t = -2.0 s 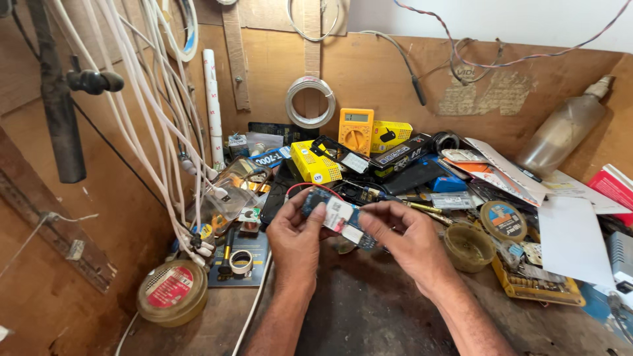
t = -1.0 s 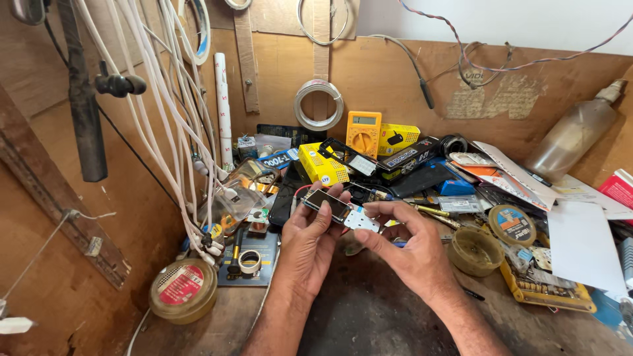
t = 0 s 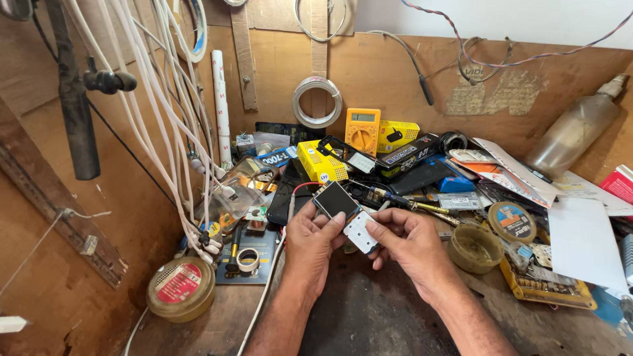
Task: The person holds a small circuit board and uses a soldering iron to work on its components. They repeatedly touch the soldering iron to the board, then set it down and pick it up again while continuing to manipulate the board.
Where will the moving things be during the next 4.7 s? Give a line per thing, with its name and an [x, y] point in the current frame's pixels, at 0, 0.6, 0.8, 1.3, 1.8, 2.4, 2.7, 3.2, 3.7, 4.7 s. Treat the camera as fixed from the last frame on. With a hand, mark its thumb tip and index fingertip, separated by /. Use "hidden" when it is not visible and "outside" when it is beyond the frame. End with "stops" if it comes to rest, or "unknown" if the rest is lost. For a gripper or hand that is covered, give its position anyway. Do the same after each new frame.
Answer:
small blue phone circuit board with screen: [349, 217] [346, 212] [348, 210] [351, 212] [345, 210] [331, 204] [331, 207] [323, 201] [320, 200] [328, 201]
left hand: [343, 215]/[340, 198] [339, 204]/[322, 183] [339, 209]/[321, 178] [356, 218]/[343, 186] [339, 207]/[330, 183] [334, 197]/[328, 186] [329, 196]/[323, 189] [328, 193]/[322, 187] [322, 191]/[314, 182] [332, 192]/[325, 184]
right hand: [370, 226]/[363, 225] [365, 229]/[369, 216] [368, 229]/[369, 215] [371, 222]/[372, 215] [384, 211]/[385, 203] [427, 236]/[429, 230] [411, 263]/[422, 253] [430, 216]/[434, 210] [421, 213]/[427, 209] [431, 229]/[429, 221]

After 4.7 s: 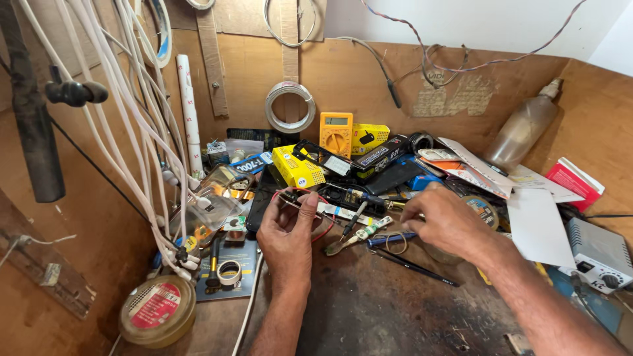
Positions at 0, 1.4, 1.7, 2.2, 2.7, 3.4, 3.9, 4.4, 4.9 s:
small blue phone circuit board with screen: [308, 207] [317, 214] [320, 212] [322, 216] stops
metal tweezers: hidden [385, 200] [389, 181] [366, 224] [356, 233] [354, 235] [358, 243] stops
left hand: [311, 198]/[303, 190] [314, 201]/[309, 190] [313, 200]/[311, 189] [314, 205]/[310, 191] [318, 206]/[312, 191] [321, 207]/[313, 195] [322, 209]/[312, 199] [321, 209]/[309, 197] [325, 212]/[314, 196]
right hand: [407, 227]/[404, 220] [391, 204]/[392, 199] [397, 194]/[388, 181] [356, 222]/[355, 217] [351, 235]/[349, 226] [347, 234]/[350, 226] [346, 239]/[347, 229] [348, 236]/[350, 226] [347, 237]/[348, 232]

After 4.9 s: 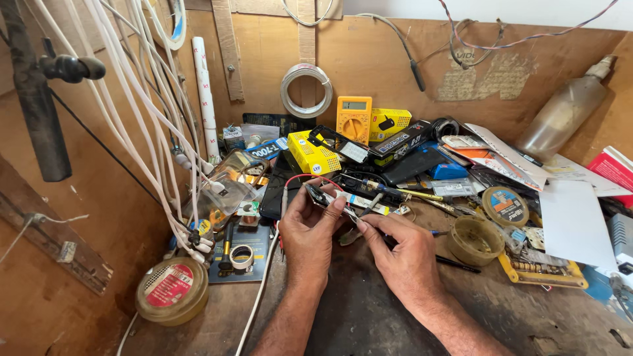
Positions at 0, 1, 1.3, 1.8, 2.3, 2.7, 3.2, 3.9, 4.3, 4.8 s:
metal tweezers: [374, 230] [367, 227] [383, 221] [375, 227] [380, 231] [390, 214] [388, 216] [377, 227] stops
right hand: [362, 226]/[364, 220] [361, 228]/[364, 219] [372, 217]/[375, 210] [367, 227]/[367, 220] [366, 225]/[369, 218] [380, 211]/[381, 208] [378, 215]/[372, 214] [365, 223]/[366, 216] stops

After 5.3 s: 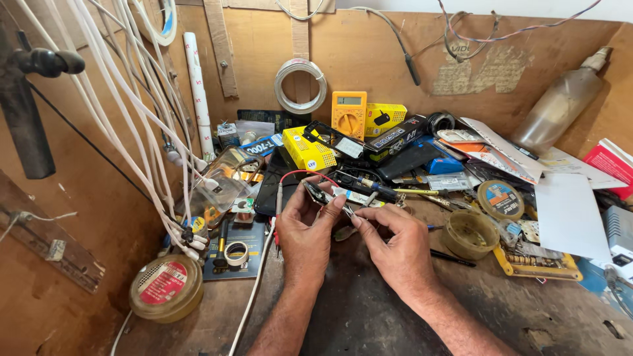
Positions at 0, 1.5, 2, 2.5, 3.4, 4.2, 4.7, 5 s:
small blue phone circuit board with screen: [332, 202] [325, 202] [324, 202] [328, 204] [340, 217] [340, 217] [345, 217] [326, 208]
metal tweezers: [371, 223] [360, 226] [383, 211] [395, 208] [376, 218] [373, 211] [407, 201] [395, 208]
left hand: [340, 199]/[326, 179] [332, 196]/[321, 183] [326, 196]/[315, 183] [313, 194]/[310, 178] [331, 201]/[326, 192] [331, 201]/[325, 189] [333, 201]/[329, 191] [313, 189]/[312, 181]
right hand: [358, 221]/[359, 214] [349, 223]/[350, 212] [371, 205]/[375, 198] [382, 206]/[388, 205] [356, 220]/[364, 214] [355, 210]/[366, 209] [394, 197]/[400, 203] [377, 207]/[388, 202]

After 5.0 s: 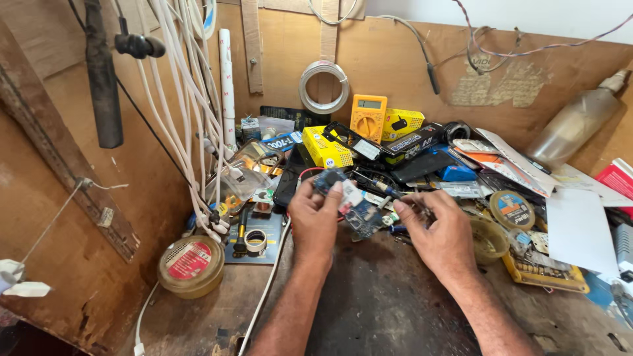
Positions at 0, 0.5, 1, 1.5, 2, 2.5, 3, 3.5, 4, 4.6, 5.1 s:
small blue phone circuit board with screen: [348, 203] [366, 206] [343, 191] [364, 215] [356, 209] [357, 211] [359, 206] [354, 202] [352, 203] stops
metal tweezers: [415, 208] [417, 206] hidden hidden hidden hidden hidden [452, 220] stops
worn green and white toothbrush: [387, 222] [387, 222] [387, 222] [387, 222] [387, 226] [413, 208] [428, 192] [403, 204] [380, 201] [381, 203] [377, 212]
left hand: [338, 184]/[337, 177] [352, 195]/[338, 177] [331, 191]/[324, 188] [359, 213]/[349, 196] [348, 208]/[346, 199] [357, 213]/[348, 200] [365, 222]/[351, 193] [366, 218]/[341, 191] [362, 214]/[344, 194] [365, 214]/[347, 202] [362, 212]/[345, 194]
right hand: [398, 206]/[409, 202] [373, 233]/[394, 194] [423, 199]/[418, 184] [405, 223]/[403, 211] [388, 234]/[378, 222] [406, 201]/[410, 198] [411, 195]/[417, 182] [398, 219]/[393, 186] [386, 223]/[372, 191] [390, 223]/[372, 190] [381, 232]/[363, 201]

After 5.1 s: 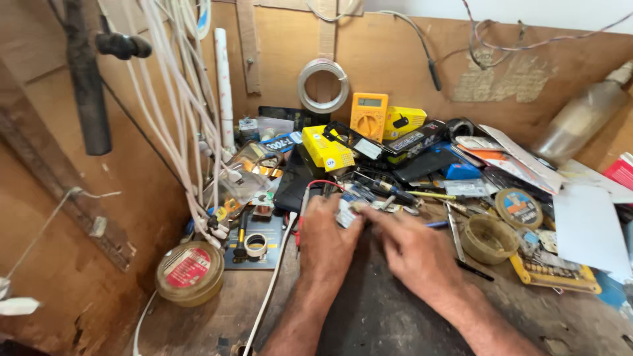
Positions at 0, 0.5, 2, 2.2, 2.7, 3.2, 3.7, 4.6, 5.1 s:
small blue phone circuit board with screen: [348, 208] [351, 208] [360, 213] [355, 211] [358, 204] [356, 203] [356, 206] [353, 206] [358, 207]
worn green and white toothbrush: [375, 218] [382, 210] [385, 207] [384, 211] [400, 203] [409, 203] [388, 211] [381, 219] [389, 211]
left hand: [361, 215]/[343, 197] [362, 216]/[344, 200] [369, 225]/[354, 205] [367, 221]/[348, 196] [368, 217]/[346, 193] [365, 219]/[342, 191] [367, 218]/[345, 192] stops
right hand: [381, 235]/[362, 204] [387, 228]/[366, 197] [389, 224]/[368, 191] [388, 229]/[369, 197] [401, 219]/[388, 189] [413, 214]/[405, 186] [394, 227]/[375, 198] [389, 232]/[366, 203] [395, 228]/[375, 196]

